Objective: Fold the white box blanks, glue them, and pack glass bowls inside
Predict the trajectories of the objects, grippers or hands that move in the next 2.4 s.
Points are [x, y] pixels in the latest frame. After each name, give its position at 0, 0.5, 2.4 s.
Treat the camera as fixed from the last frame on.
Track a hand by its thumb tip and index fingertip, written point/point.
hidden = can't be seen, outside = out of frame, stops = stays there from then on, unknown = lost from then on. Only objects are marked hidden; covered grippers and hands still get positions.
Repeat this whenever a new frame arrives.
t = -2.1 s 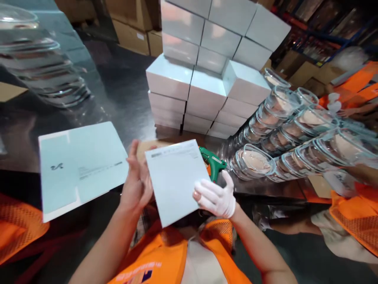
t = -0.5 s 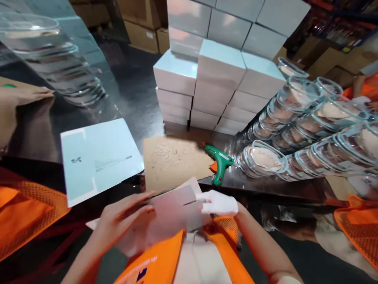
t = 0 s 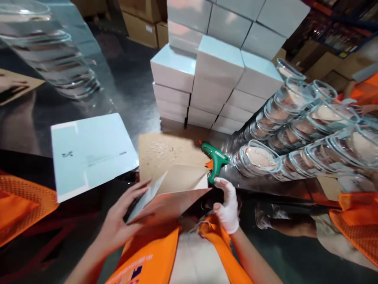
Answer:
white cardboard box blank: [170, 197] [188, 201] [175, 189]
left hand: [154, 213]/[156, 190] [176, 219]/[174, 193] [168, 184]/[164, 175]
right hand: [210, 207]/[210, 181] [209, 190]/[214, 176] unknown

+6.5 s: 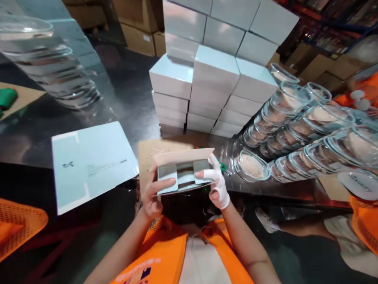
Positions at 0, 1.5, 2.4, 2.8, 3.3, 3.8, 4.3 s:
white cardboard box blank: [184, 174] [186, 188] [174, 195] [182, 205] [174, 201] [146, 102] [170, 54]
green hot glue gun: [223, 167] [208, 200] [210, 167] stops
right hand: [207, 195]/[198, 171] [195, 208]/[202, 210] [217, 161]/[214, 166] [213, 182]/[193, 173] [193, 200]/[196, 175] [172, 133]/[161, 117] [183, 125]/[186, 98]

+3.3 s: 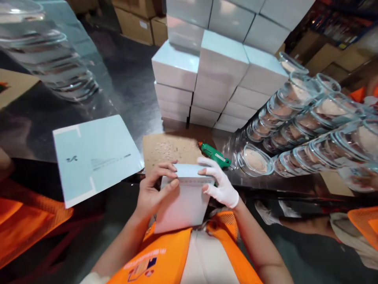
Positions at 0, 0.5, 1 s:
white cardboard box blank: [183, 196] [154, 95] [177, 42]
left hand: [175, 178]/[170, 178] [62, 145]/[85, 129] [146, 165]/[123, 148]
right hand: [201, 195]/[203, 170] [179, 127]/[169, 111] [189, 119]/[193, 91]

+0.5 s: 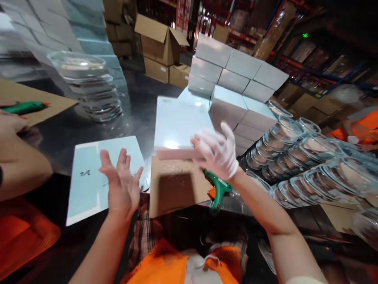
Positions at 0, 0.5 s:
white cardboard box blank: [182, 128] [198, 94]
left hand: [102, 160]/[111, 147] [157, 184]/[137, 166]
right hand: [192, 151]/[187, 139] [199, 145]/[205, 124]

